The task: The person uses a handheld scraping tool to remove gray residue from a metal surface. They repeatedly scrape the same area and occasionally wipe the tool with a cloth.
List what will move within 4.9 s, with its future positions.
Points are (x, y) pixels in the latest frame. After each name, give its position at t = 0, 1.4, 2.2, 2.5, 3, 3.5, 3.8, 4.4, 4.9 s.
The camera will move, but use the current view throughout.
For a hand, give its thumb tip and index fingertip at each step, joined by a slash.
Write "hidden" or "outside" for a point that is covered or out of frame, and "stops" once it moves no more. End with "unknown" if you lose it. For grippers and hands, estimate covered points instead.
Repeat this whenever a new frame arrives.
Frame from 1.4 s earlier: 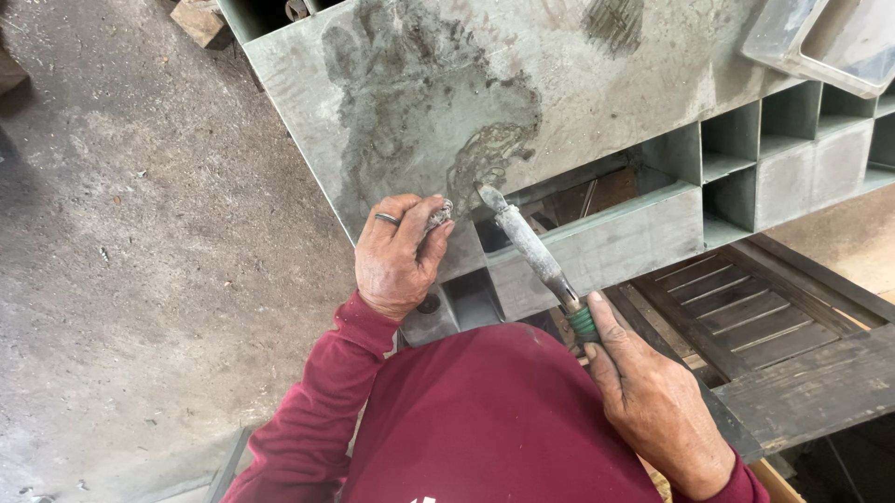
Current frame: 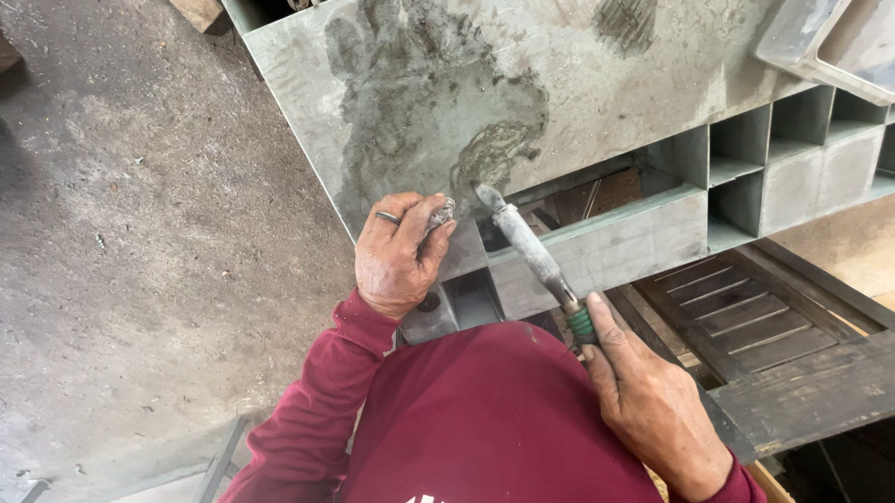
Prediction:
soldering iron with green and black handle: (566, 296) (567, 313) (557, 306) (571, 330) (607, 353) (637, 318) (649, 314) (643, 306) (590, 337)
small bundle of gray plastic strips: (441, 215) (438, 212) (437, 210) (435, 209) (480, 232) (495, 217) (487, 228) (509, 171) (435, 219)
left hand: (450, 225)/(440, 198) (447, 222)/(436, 197) (447, 219)/(438, 195) (444, 220)/(433, 194) (485, 239)/(485, 217) (494, 227)/(492, 211) (489, 229)/(487, 222) (496, 171)/(496, 164) (442, 225)/(428, 207)
right hand: (587, 351)/(595, 290) (590, 365)/(592, 300) (578, 360)/(582, 299) (590, 382)/(580, 338) (618, 422)/(606, 365) (652, 389)/(631, 328) (659, 384)/(643, 314) (659, 382)/(632, 322) (597, 401)/(613, 342)

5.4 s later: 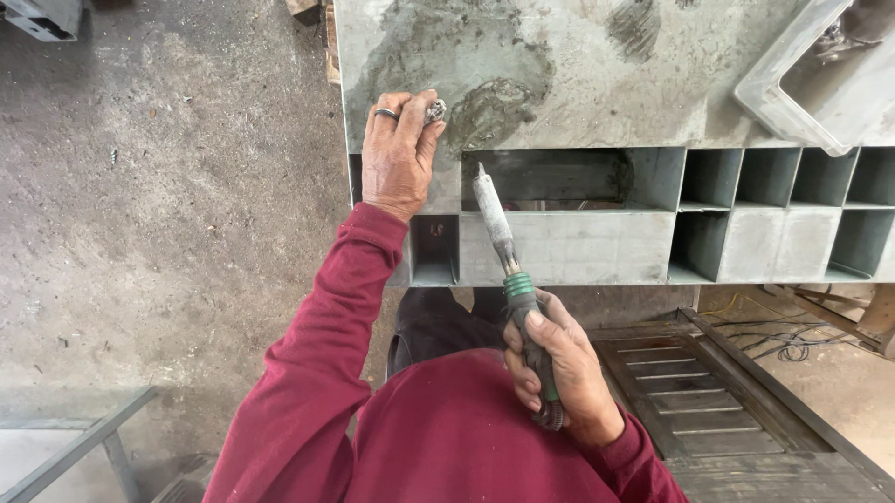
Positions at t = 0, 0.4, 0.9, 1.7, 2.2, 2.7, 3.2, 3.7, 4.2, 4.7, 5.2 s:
right hand: (537, 313)/(516, 292) (539, 293)/(487, 281) (536, 290)/(487, 278) (537, 293)/(489, 278) (530, 297)/(485, 277) (537, 293)/(488, 279) (537, 293)/(488, 277) (531, 294)/(485, 275) (530, 296)/(484, 278) stops

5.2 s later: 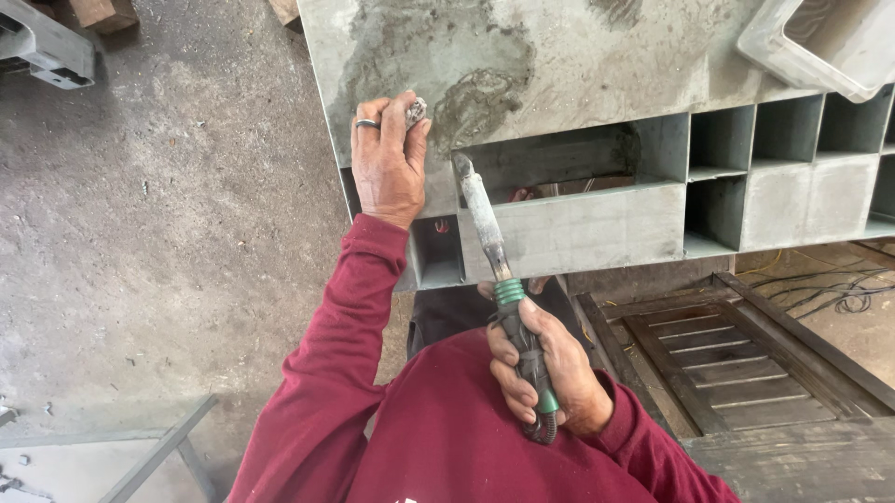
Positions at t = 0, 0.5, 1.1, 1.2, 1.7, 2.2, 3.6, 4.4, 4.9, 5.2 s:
soldering iron with green and black handle: (502, 274) (514, 273) (515, 254) (518, 256) (517, 250) (516, 250) (517, 244) (530, 255) (561, 215) (546, 175)
right hand: (532, 299)/(484, 283) (526, 314)/(513, 312) (530, 321)/(539, 259) (534, 322)/(539, 259) (533, 319)/(542, 259) (536, 314)/(537, 255) (542, 310)/(544, 246) (553, 318)/(569, 242) (605, 270)/(585, 198) (625, 208)/(575, 156)

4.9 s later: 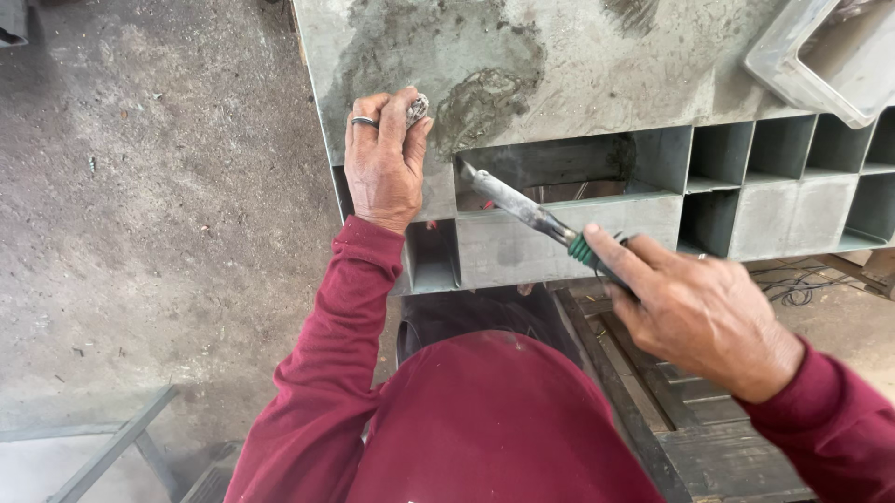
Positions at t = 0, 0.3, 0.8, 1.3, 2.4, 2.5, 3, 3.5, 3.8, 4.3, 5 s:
soldering iron with green and black handle: (566, 236) (557, 197) (559, 187) (561, 195) (532, 262) (532, 261) (524, 272) (527, 272) (530, 264) (526, 262) (517, 277)
right hand: (607, 293)/(593, 221) (635, 237)/(588, 180) (646, 240)/(590, 183) (654, 251)/(604, 188) (572, 305)/(524, 286) (573, 307)/(523, 287) (570, 312)/(518, 290) (570, 310)/(520, 287) (568, 309)/(525, 287) (567, 309)/(519, 290) (559, 313)/(508, 295)

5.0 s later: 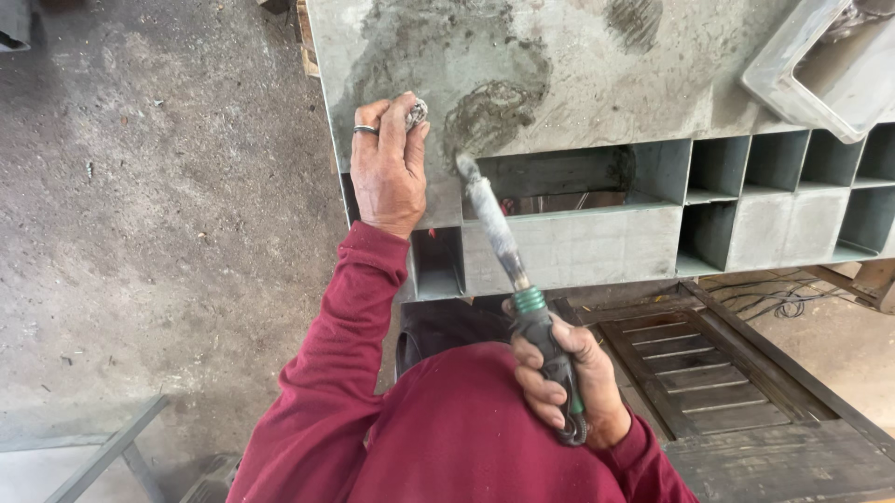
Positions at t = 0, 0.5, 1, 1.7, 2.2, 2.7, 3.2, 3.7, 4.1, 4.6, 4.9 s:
soldering iron with green and black handle: (522, 284) (545, 292) (521, 274) (531, 261) (525, 259) (542, 277) (549, 210) (552, 201) (617, 213) (595, 267) (589, 278)
small bundle of gray plastic strips: (415, 112) (407, 110) (409, 114) (408, 111) (409, 109) (411, 107) (406, 97) (410, 97) (411, 100) (446, 93) (468, 89)
left hand: (421, 123)/(408, 93) (415, 122)/(404, 97) (416, 124)/(403, 97) (414, 122)/(402, 96) (416, 120)/(403, 94) (417, 120)/(404, 94) (413, 108)/(400, 82) (417, 107)/(404, 78) (419, 112)/(406, 85) (470, 155)/(469, 147) (478, 105)/(473, 87)
right hand: (563, 320)/(512, 302) (555, 357)/(571, 292) (532, 339)/(549, 274) (545, 323)/(557, 261) (542, 324)/(545, 259) (559, 341)/(567, 282) (625, 260)/(581, 212) (645, 253)/(593, 203) (667, 286)/(669, 224) (584, 339)/(619, 285) (574, 347)/(600, 285)

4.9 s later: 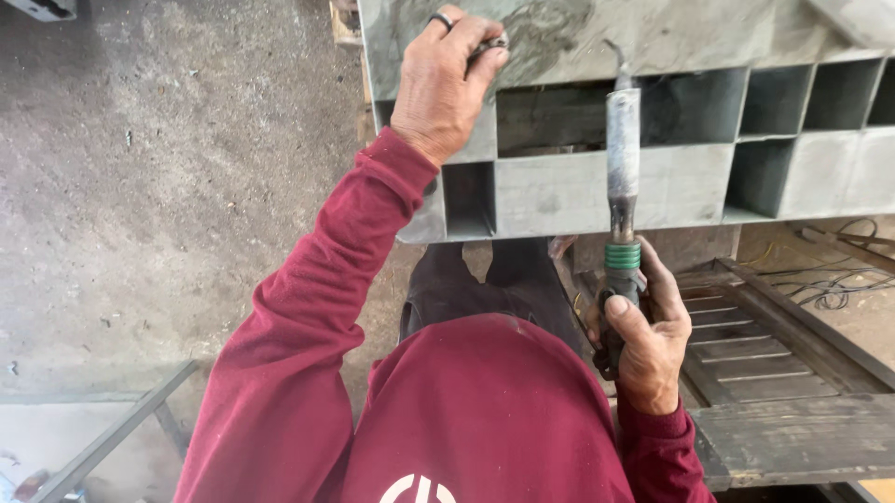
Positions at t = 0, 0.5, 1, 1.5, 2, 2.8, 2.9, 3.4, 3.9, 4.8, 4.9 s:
soldering iron with green and black handle: (622, 228) (617, 228) (542, 235) (516, 296) (481, 303) (482, 298) (480, 295) (474, 320) (449, 302) (453, 299) (457, 300)
small bundle of gray plastic strips: (489, 46) (377, 129) (365, 225) (388, 190) (414, 148) (422, 137) (421, 141) (428, 135) stops
left hand: (499, 62)/(494, 44) (388, 130)/(387, 120) (390, 219)/(380, 215) (441, 215)/(451, 201) (437, 138)/(437, 118) (443, 126)/(441, 112) (445, 127)/(443, 113) (454, 124)/(455, 108) (465, 124)/(469, 107) stops
right hand: (612, 297)/(635, 238) (590, 299)/(605, 243) (525, 302)/(544, 246) (490, 348)/(531, 302) (481, 350)/(501, 313) (478, 338)/(500, 301) (475, 333)/(497, 296) (447, 358)/(474, 323) (458, 342)/(418, 318) (466, 336)/(424, 311) (468, 337)/(426, 310)

